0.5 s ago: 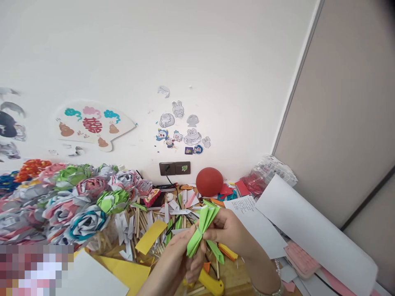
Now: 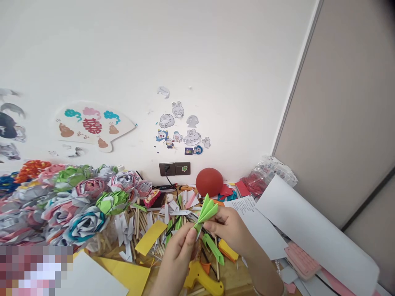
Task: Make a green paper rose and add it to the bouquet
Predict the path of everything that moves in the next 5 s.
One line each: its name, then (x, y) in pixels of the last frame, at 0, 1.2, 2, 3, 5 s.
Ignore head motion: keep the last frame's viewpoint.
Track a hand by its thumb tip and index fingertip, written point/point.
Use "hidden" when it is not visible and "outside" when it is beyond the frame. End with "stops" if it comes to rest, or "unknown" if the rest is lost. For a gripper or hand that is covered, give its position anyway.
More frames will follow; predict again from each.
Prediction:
green folded paper bundle: (201, 220) (206, 233) (201, 227) (198, 221) (161, 216)
left hand: (200, 228)/(198, 245) (199, 240)/(196, 272) (198, 232)/(198, 259) (192, 222)/(196, 219) (165, 211)/(159, 210)
right hand: (201, 225)/(205, 229) (206, 243)/(203, 238) (201, 231)/(210, 237) (196, 224)/(206, 227) (221, 225)/(215, 217)

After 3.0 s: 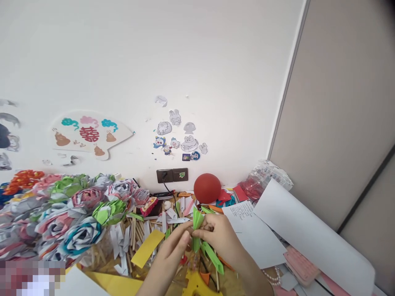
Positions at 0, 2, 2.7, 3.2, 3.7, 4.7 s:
green folded paper bundle: (197, 229) (159, 225) (160, 225) (161, 225) (168, 226) (170, 231)
black-handled scissors: hidden (211, 219) (194, 222) (189, 223) (189, 221) (191, 225)
left hand: (191, 230)/(195, 227) (164, 219)/(157, 219) (166, 218)/(160, 215) (160, 216)/(160, 205) (173, 224)/(163, 208) (177, 229)/(169, 216)
right hand: (195, 232)/(205, 234) (220, 232)/(214, 224) (199, 241)/(196, 216) (197, 249)/(193, 219) (196, 237)/(193, 216) (205, 236)/(194, 220)

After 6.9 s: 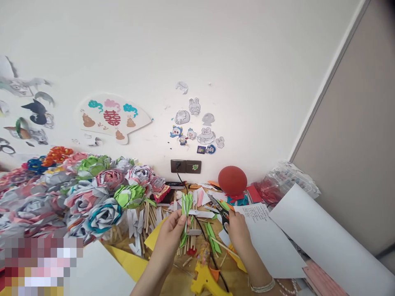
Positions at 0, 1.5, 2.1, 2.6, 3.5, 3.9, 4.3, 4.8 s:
green folded paper bundle: (186, 216) (208, 225) (209, 224) (208, 228) (208, 233) (210, 233) (210, 238) (210, 241)
black-handled scissors: (222, 212) (235, 217) stops
left hand: (190, 211)/(189, 225) (211, 230)/(207, 241) (213, 229)/(211, 235) (209, 233)/(207, 242) (213, 238)/(208, 249) (216, 236)/(218, 242) (217, 239)/(211, 250) (218, 241)/(208, 251)
right hand: (232, 224)/(226, 215) (209, 225)/(211, 224) (210, 225)/(212, 224) (210, 230)/(213, 231) (211, 234)/(217, 235) (211, 231)/(219, 232) (213, 234)/(221, 234) (212, 238)/(221, 236)

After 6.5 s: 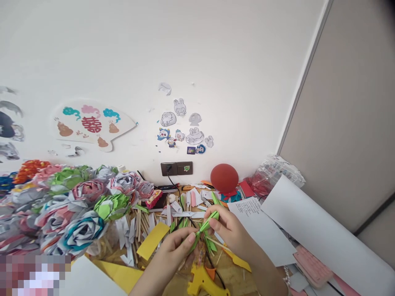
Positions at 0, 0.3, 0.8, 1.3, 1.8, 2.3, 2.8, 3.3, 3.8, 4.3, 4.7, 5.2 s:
green folded paper bundle: (201, 230) (198, 228) (204, 236) (206, 237) (208, 241) (193, 220) (192, 230) (192, 231) (196, 233) (197, 231) stops
left hand: (201, 232)/(204, 243) (199, 230)/(199, 232) (205, 240)/(207, 249) (209, 240)/(210, 247) (212, 241)/(208, 255) (192, 222)/(193, 231) (195, 224)/(189, 238) (198, 229)/(191, 241) (195, 235)/(196, 239) (190, 242)/(192, 205) (181, 241)/(200, 215) (192, 230)/(196, 222)
right hand: (208, 218)/(206, 221) (208, 218)/(204, 218) (205, 219)/(210, 229) (207, 225)/(211, 233) (207, 228)/(210, 237) (207, 222)/(201, 203) (200, 228)/(193, 208) (198, 248)/(192, 212) (201, 234)/(196, 233) (204, 231)/(200, 235) (205, 229)/(201, 235) (206, 228)/(202, 233)

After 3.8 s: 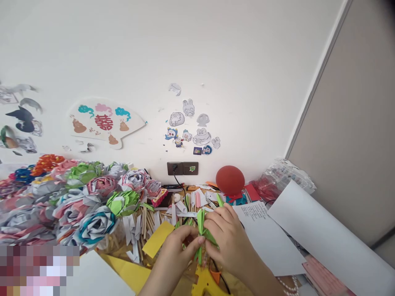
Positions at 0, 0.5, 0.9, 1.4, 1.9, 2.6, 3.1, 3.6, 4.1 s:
green folded paper bundle: (202, 234) (203, 232) (205, 231) (206, 232) (205, 231) (205, 232) (207, 229) stops
left hand: (202, 237)/(202, 241) (196, 243)/(200, 206) (188, 241)/(207, 217) (200, 231)/(204, 223) (195, 232)/(204, 229) (196, 230)/(201, 231) (198, 233)/(199, 226) (192, 232)/(198, 228) (194, 230)/(198, 226)
right hand: (208, 236)/(203, 235) (211, 233)/(207, 237) (212, 231)/(208, 237) (213, 230)/(209, 235) (211, 228)/(207, 234) (212, 225)/(208, 234) (214, 228)/(211, 227) (217, 231)/(211, 222) (223, 226)/(216, 223)

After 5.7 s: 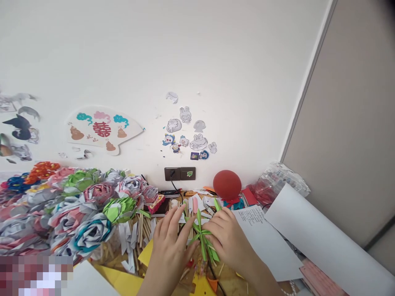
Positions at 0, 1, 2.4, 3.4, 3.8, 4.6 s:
green folded paper bundle: (201, 234) (202, 240) (202, 243) (195, 230) (198, 227) (195, 231)
left hand: (191, 233)/(196, 221) (193, 241)/(198, 253) (194, 241)/(199, 250) (191, 235)/(193, 232) (193, 237)/(197, 227) (193, 236)/(194, 228)
right hand: (207, 234)/(203, 235) (207, 237)/(209, 249) (207, 244)/(209, 253) (209, 240)/(210, 206) (209, 230)/(206, 228) (203, 236)/(198, 222)

